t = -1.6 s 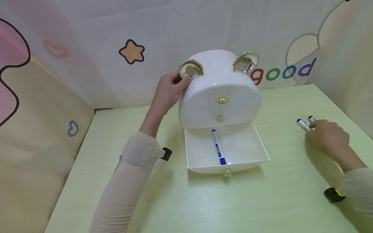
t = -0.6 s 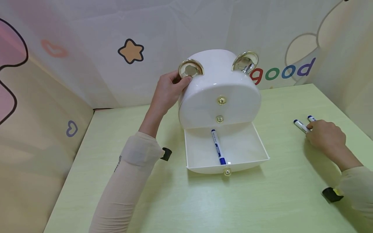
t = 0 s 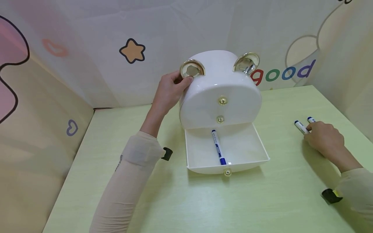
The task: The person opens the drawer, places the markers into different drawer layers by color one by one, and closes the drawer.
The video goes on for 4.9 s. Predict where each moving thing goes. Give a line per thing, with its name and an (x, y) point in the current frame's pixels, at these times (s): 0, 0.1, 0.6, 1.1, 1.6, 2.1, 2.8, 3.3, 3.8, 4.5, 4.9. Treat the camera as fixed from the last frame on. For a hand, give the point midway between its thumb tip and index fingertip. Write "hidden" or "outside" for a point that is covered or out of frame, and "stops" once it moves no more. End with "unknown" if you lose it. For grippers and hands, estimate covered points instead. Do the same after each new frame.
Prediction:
white marker with blue cap: (305, 130) (305, 130) (307, 134) (303, 133) (301, 137) (298, 139) (293, 144) (287, 147) (274, 147) (259, 146) (251, 145)
right hand: (303, 132) (303, 132) (300, 130) (295, 129) (290, 131) (286, 132) (279, 136) (273, 139) (261, 140) (246, 140) (240, 138)

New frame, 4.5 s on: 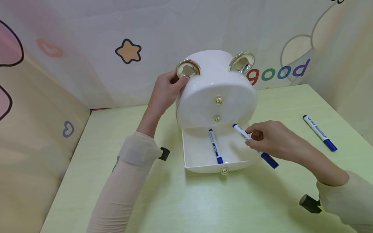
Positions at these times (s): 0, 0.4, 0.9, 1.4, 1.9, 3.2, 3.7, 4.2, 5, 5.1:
white marker with blue cap: (255, 145) (247, 144) (240, 142) (236, 142) (217, 146) stops
right hand: (243, 138) (236, 137) (231, 136) (227, 136) (226, 135) (236, 130) (248, 126) (262, 121) (281, 117) (285, 117)

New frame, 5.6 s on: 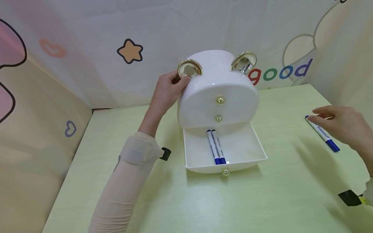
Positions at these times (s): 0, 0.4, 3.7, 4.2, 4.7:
right hand: (306, 116) (314, 117) unknown

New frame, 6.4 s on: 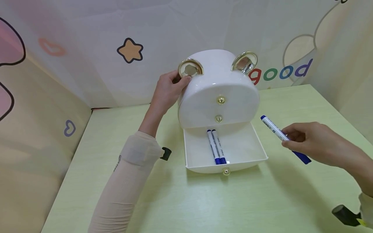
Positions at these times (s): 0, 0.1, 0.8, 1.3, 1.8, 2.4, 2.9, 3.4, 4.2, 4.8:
white marker with blue cap: (285, 139) (283, 140) (266, 145) (252, 144) (242, 141) (222, 146) stops
right hand: (277, 139) (274, 140) (258, 145) (245, 144) (236, 141) (231, 140) (233, 141) (236, 145) (235, 169) (228, 175)

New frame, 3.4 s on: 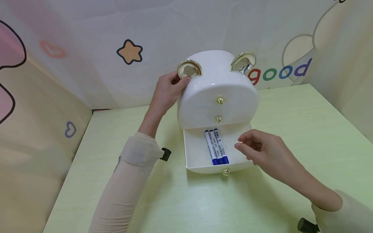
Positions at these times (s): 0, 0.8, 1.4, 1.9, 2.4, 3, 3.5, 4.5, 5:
white marker with blue cap: (216, 147) (216, 147) (216, 147) (216, 147) (216, 143) (215, 139) (213, 132) hidden hidden
white marker with blue cap: (221, 146) (221, 146) (221, 146) (221, 146) (221, 142) (219, 138) (217, 132) hidden hidden
white drawer with gold knob: (224, 150) (224, 150) (224, 150) (224, 150) (224, 147) (223, 143) (220, 137) (217, 133) (217, 132)
right hand: (235, 145) (235, 170) (228, 175) (224, 174) (222, 168) (221, 162) (218, 151) (216, 140) (215, 137)

